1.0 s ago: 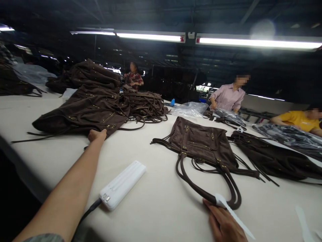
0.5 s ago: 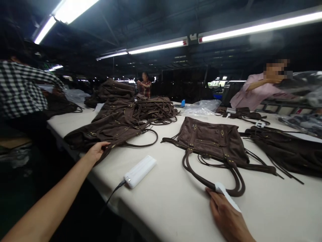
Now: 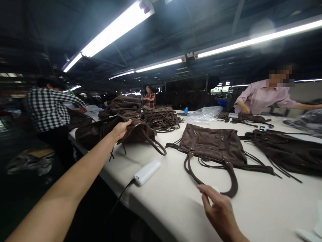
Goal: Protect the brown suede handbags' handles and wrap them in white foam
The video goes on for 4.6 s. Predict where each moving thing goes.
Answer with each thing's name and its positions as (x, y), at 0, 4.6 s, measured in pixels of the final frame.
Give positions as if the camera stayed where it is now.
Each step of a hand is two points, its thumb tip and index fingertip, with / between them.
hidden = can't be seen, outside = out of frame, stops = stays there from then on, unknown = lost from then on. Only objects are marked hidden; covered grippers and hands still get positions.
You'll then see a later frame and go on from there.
right hand: (203, 193)/(196, 188) outside

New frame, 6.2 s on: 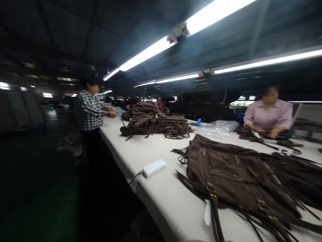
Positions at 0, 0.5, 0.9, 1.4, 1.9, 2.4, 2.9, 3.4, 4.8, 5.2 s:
brown suede handbag: (231, 175) (227, 174) (227, 173) (233, 176) (236, 181) (244, 186) (241, 185) (243, 185) (235, 181) (239, 183)

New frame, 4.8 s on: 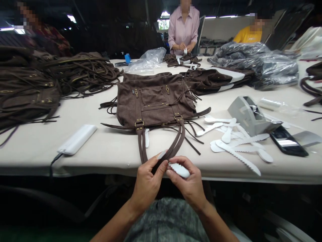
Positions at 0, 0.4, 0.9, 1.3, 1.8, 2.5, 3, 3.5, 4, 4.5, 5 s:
brown suede handbag: (153, 102) (155, 102) (155, 102) (157, 103) (157, 104) (158, 103) (162, 104) (162, 105) (164, 105) (150, 100) (147, 101)
serrated white foam strip: (174, 166) (165, 155) (166, 159) (170, 159) (169, 162) (166, 167) (174, 171) (173, 173) (171, 169) (174, 173) (179, 158)
left hand: (167, 162)/(168, 152) (166, 161)/(170, 158) (163, 159)/(164, 158) (164, 164)/(170, 160) (163, 167)/(171, 164) (163, 166)/(161, 171) (171, 171)/(171, 176) (174, 171)/(167, 177) (169, 158)/(163, 171) unknown
right hand: (170, 172)/(171, 165) (170, 161)/(169, 162) (168, 160)/(167, 164) (169, 160)/(171, 166) (167, 161)/(172, 166) (174, 165)/(171, 169) (178, 166)/(176, 177) (176, 168)/(174, 177) (179, 167)/(178, 178) (182, 160)/(177, 170) (180, 148)/(189, 140)

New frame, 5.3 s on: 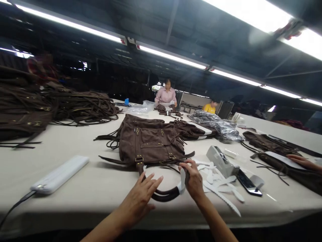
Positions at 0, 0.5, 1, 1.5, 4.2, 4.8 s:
brown suede handbag: (151, 142) (152, 140) (150, 133) (152, 97) (143, 131) (143, 131)
brown suede handbag: (23, 118) (23, 118) (23, 118) (23, 118) outside outside
serrated white foam strip: (182, 183) (163, 123) (160, 112) (165, 83) (151, 168) (151, 168)
left hand: (148, 199)/(162, 179) (138, 127)/(136, 128) (140, 119)/(138, 117) (136, 76)/(139, 77) (39, 146)/(33, 144) outside
right hand: (180, 167)/(181, 163) (176, 130)/(178, 130) (169, 116)/(172, 121) (175, 92)/(174, 90) (154, 158)/(149, 157) (156, 162)/(152, 158)

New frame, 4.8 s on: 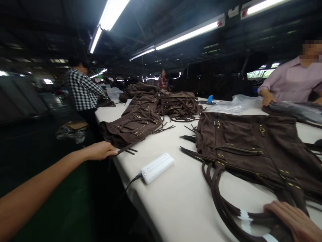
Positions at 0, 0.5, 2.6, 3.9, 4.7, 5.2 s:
brown suede handbag: (131, 128) (130, 127) (305, 28) hidden hidden outside
left hand: (120, 151)/(113, 153) (142, 139)/(134, 132) outside (253, 164)/(245, 160) (268, 179)/(265, 166) (284, 99)/(269, 88)
right hand: (275, 223)/(264, 209) (277, 225)/(266, 210) outside outside (314, 207)/(310, 182) outside

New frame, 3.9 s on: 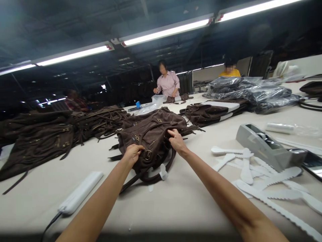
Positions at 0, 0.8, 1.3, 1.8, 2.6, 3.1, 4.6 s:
brown suede handbag: (151, 133) (153, 131) (144, 122) (146, 126) (147, 146) (142, 156) hidden
left hand: (144, 140)/(143, 140) (150, 143)/(149, 137) (134, 103)/(128, 99) (133, 109)/(128, 104) (161, 176)/(163, 164) (170, 209)/(177, 204) unknown
right hand: (171, 140)/(164, 132) (164, 143)/(164, 133) (175, 126)/(172, 126) (163, 123)/(162, 122) (179, 176)/(177, 168) (195, 206)/(187, 188) (237, 189)/(236, 180)

